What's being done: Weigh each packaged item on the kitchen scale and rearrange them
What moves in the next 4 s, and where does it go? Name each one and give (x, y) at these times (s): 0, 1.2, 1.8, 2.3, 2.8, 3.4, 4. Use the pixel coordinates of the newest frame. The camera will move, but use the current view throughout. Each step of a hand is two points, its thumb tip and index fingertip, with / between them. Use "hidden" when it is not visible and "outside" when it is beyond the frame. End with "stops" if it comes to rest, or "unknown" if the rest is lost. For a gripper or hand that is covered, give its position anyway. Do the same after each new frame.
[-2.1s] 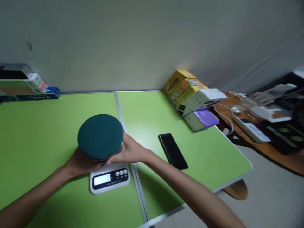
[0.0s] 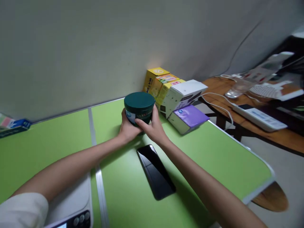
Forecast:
dark green round jar: (139, 110) (141, 94) stops
silver and black R&O box: outside outside outside outside outside (65, 177) (66, 180)
left hand: (146, 125)/(128, 107) (132, 109)/(135, 106) (33, 155)/(42, 152) outside outside outside/(21, 209) (24, 227)/(15, 198)
right hand: (136, 119)/(147, 101) (144, 114)/(140, 111) (30, 160)/(27, 155) outside unknown

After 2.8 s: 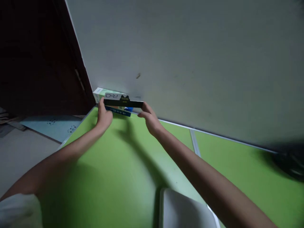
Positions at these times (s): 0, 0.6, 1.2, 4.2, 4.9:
silver and black R&O box: (123, 101) outside outside outside hidden
left hand: (108, 113)/(103, 96) outside outside/(145, 204) outside (126, 119)/(131, 109)

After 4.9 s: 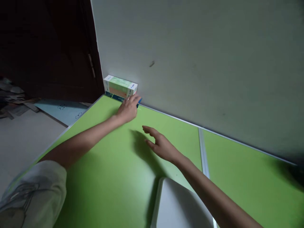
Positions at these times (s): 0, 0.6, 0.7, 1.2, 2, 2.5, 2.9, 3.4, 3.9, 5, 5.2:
light green toothpaste box: (120, 84) (121, 85) (121, 85) (159, 143) (194, 223) (196, 226) (193, 215) outside outside outside outside
left hand: (135, 107)/(141, 98) (125, 95)/(129, 84) (125, 93)/(129, 83) (160, 154)/(183, 138) (160, 222)/(176, 189) (157, 221)/(166, 185) (175, 217)/(181, 193) outside outside outside (173, 171)/(188, 170)
right hand: (146, 140)/(141, 127) (141, 132)/(136, 128) (143, 133)/(137, 129) (180, 175)/(192, 145) outside/(235, 224) outside outside unknown

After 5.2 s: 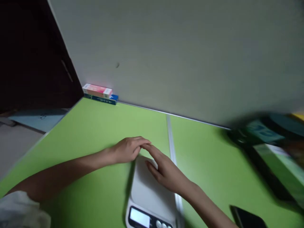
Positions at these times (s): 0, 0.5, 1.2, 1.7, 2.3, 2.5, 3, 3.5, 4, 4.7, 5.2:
pink toothpaste box: (97, 91) (97, 90) (96, 91) (126, 139) (156, 179) (155, 180) (154, 178) (168, 180) outside outside outside
left hand: (139, 147)/(151, 144) (101, 100)/(102, 89) (102, 98)/(104, 90) (135, 150)/(144, 136) (143, 189)/(150, 164) (134, 187)/(140, 154) (128, 187)/(136, 156) (146, 181)/(154, 156) (235, 220)/(234, 200) (234, 213)/(245, 211) (203, 197)/(211, 192)
right hand: (148, 162)/(138, 144) (113, 114)/(110, 105) (124, 124)/(120, 119) (139, 153)/(140, 134) (177, 205)/(175, 175) (189, 207)/(186, 176) (181, 208)/(176, 174) (208, 227)/(202, 192) outside outside (218, 187)/(207, 178)

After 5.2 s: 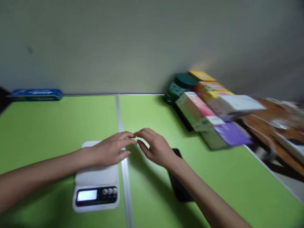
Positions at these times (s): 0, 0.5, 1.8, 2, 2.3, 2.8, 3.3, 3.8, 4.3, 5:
blue toothpaste box: (36, 95) (36, 95) (38, 103) (48, 114) (75, 143) (100, 157) (97, 157) stops
left hand: (130, 153)/(138, 146) (77, 137)/(85, 137) (57, 109)/(58, 100) (67, 120)/(70, 109) (81, 154)/(91, 130) (76, 169)/(88, 149) (59, 176)/(70, 144) (59, 175)/(71, 145) (62, 174)/(73, 144) (63, 173)/(75, 145)
right hand: (139, 140)/(134, 137) (84, 131)/(84, 133) (88, 124)/(88, 120) (81, 129)/(82, 111) (95, 152)/(95, 131) (118, 167)/(116, 147) (128, 167)/(129, 142) (123, 168)/(124, 143) (120, 169)/(120, 143) (121, 169)/(120, 143)

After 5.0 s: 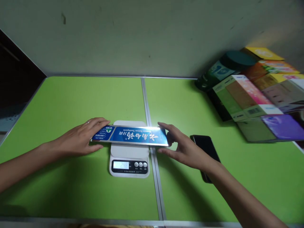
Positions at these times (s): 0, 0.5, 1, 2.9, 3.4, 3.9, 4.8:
blue toothpaste box: (129, 135) (130, 134) (149, 121) (300, 90) outside stops
left hand: (103, 145)/(109, 122) (104, 144)/(112, 124) (128, 121)/(135, 107) unknown
right hand: (159, 148)/(156, 124) (159, 146)/(155, 125) (181, 138)/(180, 120) outside outside (277, 130)/(274, 120) outside

